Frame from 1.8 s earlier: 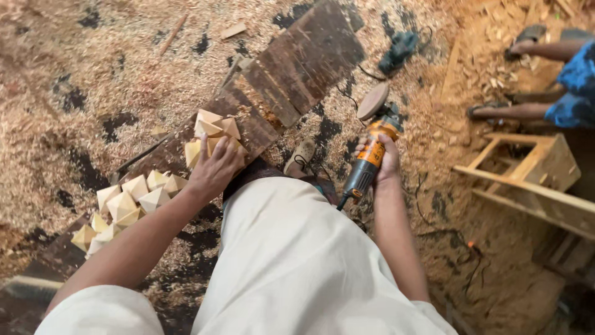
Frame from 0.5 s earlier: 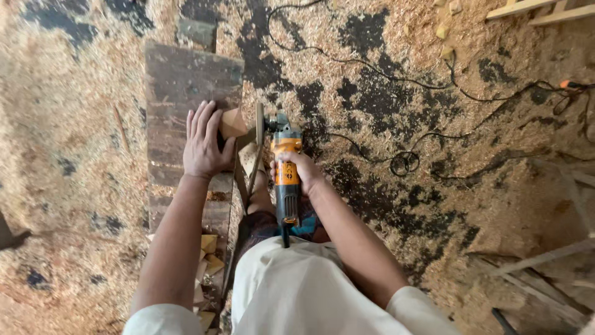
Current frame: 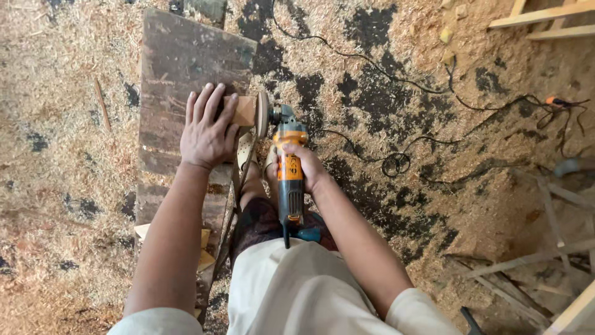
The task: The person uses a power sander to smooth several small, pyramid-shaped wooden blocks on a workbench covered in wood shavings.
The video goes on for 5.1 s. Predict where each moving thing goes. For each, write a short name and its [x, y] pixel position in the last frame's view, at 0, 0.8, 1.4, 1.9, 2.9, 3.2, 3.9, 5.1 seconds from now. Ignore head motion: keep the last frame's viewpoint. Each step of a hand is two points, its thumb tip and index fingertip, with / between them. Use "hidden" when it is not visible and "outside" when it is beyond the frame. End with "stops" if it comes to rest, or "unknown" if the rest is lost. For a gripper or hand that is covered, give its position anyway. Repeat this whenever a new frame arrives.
orange angle grinder with sanding disc: [289, 158] [288, 157] [292, 154] [309, 159] [287, 155] [288, 155] [306, 159] [291, 150]
pyramid-shaped wooden block: [242, 111] [239, 111] [237, 111] [227, 112] [240, 111] [240, 113] [236, 109] [241, 108]
left hand: [236, 125]/[235, 95] [235, 125]/[232, 95] [229, 126]/[228, 95] [236, 123]/[220, 92] [234, 125]/[232, 99] [235, 125]/[234, 99] [231, 124]/[236, 100] [235, 121]/[235, 95]
right hand: [286, 148]/[276, 147] [282, 146]/[275, 145] [289, 146]/[280, 146] [303, 148]/[295, 146] [282, 144]/[274, 142] [282, 145]/[272, 143] [301, 150]/[292, 149] [286, 138]/[276, 141]

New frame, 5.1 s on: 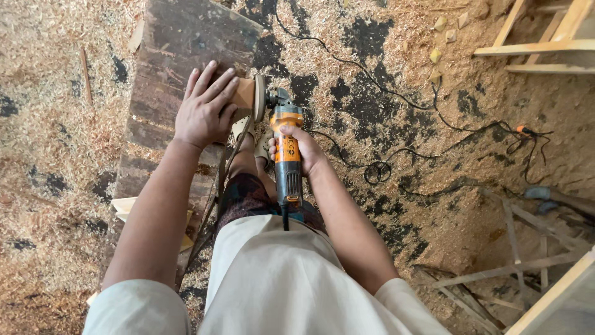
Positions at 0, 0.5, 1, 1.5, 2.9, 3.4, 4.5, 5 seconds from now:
orange angle grinder with sanding disc: [286, 142] [285, 141] [285, 142] [317, 151] [294, 142] [297, 141] [323, 151] [325, 149]
pyramid-shaped wooden block: [242, 93] [242, 95] [242, 95] [240, 95] [249, 100] [251, 101] [237, 97] [246, 104]
left hand: [235, 105]/[237, 79] [236, 109]/[238, 82] [235, 109]/[238, 82] [231, 103]/[222, 78] [244, 115]/[243, 86] [246, 115]/[245, 86] [246, 111]/[220, 84] [254, 119]/[231, 83]
right hand: [283, 130]/[271, 133] [281, 128]/[270, 131] [281, 129]/[272, 132] [314, 142]/[303, 140] [290, 133]/[281, 134] [293, 131]/[284, 133] [320, 141]/[311, 142] [323, 141]/[313, 137]

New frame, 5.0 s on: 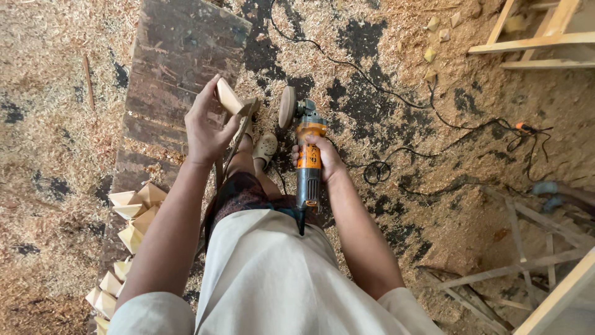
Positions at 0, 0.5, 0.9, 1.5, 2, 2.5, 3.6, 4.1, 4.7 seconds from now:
orange angle grinder with sanding disc: [310, 148] [301, 135] [290, 132] [279, 119] [288, 118] [280, 116] [301, 120] [296, 120] [278, 118]
pyramid-shaped wooden block: [230, 98] [216, 89] [229, 94] [228, 91] [232, 88] [228, 88] [218, 85] [224, 83] [230, 91]
left hand: [238, 113]/[215, 77] [221, 109]/[195, 79] [229, 113]/[215, 79] [229, 109]/[217, 76] [229, 107]/[216, 75] [229, 105]/[215, 73] [235, 100]/[197, 79] [223, 105]/[205, 71] [232, 109]/[221, 78]
right hand: [307, 139]/[297, 137] [293, 141]/[292, 124] [281, 144]/[279, 127] [267, 133]/[269, 121] [275, 126]/[277, 116] [269, 130]/[272, 121] [287, 128]/[291, 118] [283, 132]/[287, 121] [266, 133]/[269, 121]

